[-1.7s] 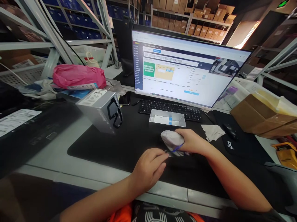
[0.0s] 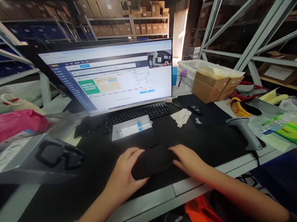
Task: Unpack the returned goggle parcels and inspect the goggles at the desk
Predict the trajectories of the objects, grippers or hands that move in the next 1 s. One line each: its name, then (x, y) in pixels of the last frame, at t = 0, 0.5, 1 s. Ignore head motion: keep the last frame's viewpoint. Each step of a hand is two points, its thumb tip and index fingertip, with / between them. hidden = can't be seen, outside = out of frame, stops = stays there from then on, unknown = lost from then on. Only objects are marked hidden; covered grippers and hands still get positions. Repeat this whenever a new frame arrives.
black zippered goggle case: (152, 162) (151, 167) (104, 168)
left hand: (143, 172)/(144, 152) (143, 179)/(149, 156) (113, 193)/(89, 161)
right hand: (174, 160)/(169, 150) (163, 165)/(170, 171) (108, 172)/(118, 180)

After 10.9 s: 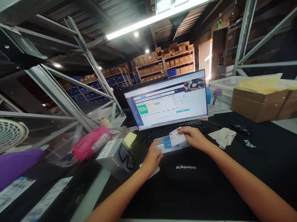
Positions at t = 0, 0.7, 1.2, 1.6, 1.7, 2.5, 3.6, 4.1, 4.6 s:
black zippered goggle case: (185, 171) (185, 171) (189, 172) (186, 177) (185, 178) (178, 189) (181, 188) (182, 187) (184, 189)
white inner box tray: (172, 143) (169, 156) (141, 183) (184, 190) (188, 188) (195, 191) (189, 193) (192, 190) (196, 191)
small white card: (177, 136) (163, 154) (141, 180) (177, 196) (178, 193) hidden hidden hidden hidden
left hand: (160, 156)/(161, 157) (155, 179)/(155, 183) outside outside (160, 220)/outside (168, 212)/(163, 198) (168, 207)/(165, 195) (167, 209)/(165, 196) (168, 211)/(165, 195)
right hand: (186, 133)/(178, 134) (174, 149)/(173, 151) (201, 185)/(185, 159) unknown

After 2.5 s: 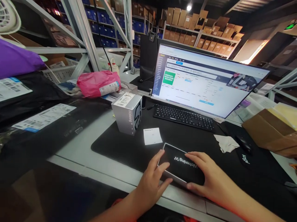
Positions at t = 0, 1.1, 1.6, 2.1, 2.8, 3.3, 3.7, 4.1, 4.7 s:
black zippered goggle case: (182, 165) (187, 166) (187, 166) (189, 167) (187, 166) (183, 166) (183, 166) (184, 166) (193, 165)
white inner box tray: (181, 168) (175, 168) (178, 167) (182, 169) (174, 166) (176, 167) (175, 165) (174, 165) (186, 167)
silver box sleeve with goggle picture: (127, 113) (127, 113) (127, 113) (127, 113) (127, 113) (127, 113) (130, 103) (159, 122) (165, 132)
left hand: (167, 177)/(168, 166) (169, 173)/(171, 165) (167, 174)/(172, 166) (167, 176)/(171, 165) (173, 175)/(181, 166) (136, 118)/(114, 95) (131, 104)/(109, 93) (148, 114)/(151, 117) (154, 121)/(152, 124)
right hand: (189, 181)/(185, 156) (218, 187)/(213, 191) (217, 183)/(213, 175) (212, 191)/(208, 178) (202, 197)/(214, 190) (197, 187)/(206, 189) (199, 188)/(201, 187) (197, 190)/(191, 183) unknown

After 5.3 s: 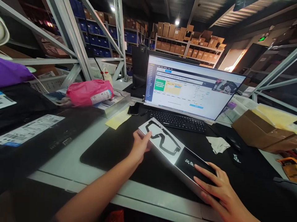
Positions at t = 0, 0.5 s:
black zippered goggle case: (195, 166) (195, 160)
white inner box tray: (193, 173) (193, 162)
left hand: (150, 131)/(143, 130) (151, 135)/(145, 136)
right hand: (205, 191)/(193, 178) (186, 166)/(199, 146)

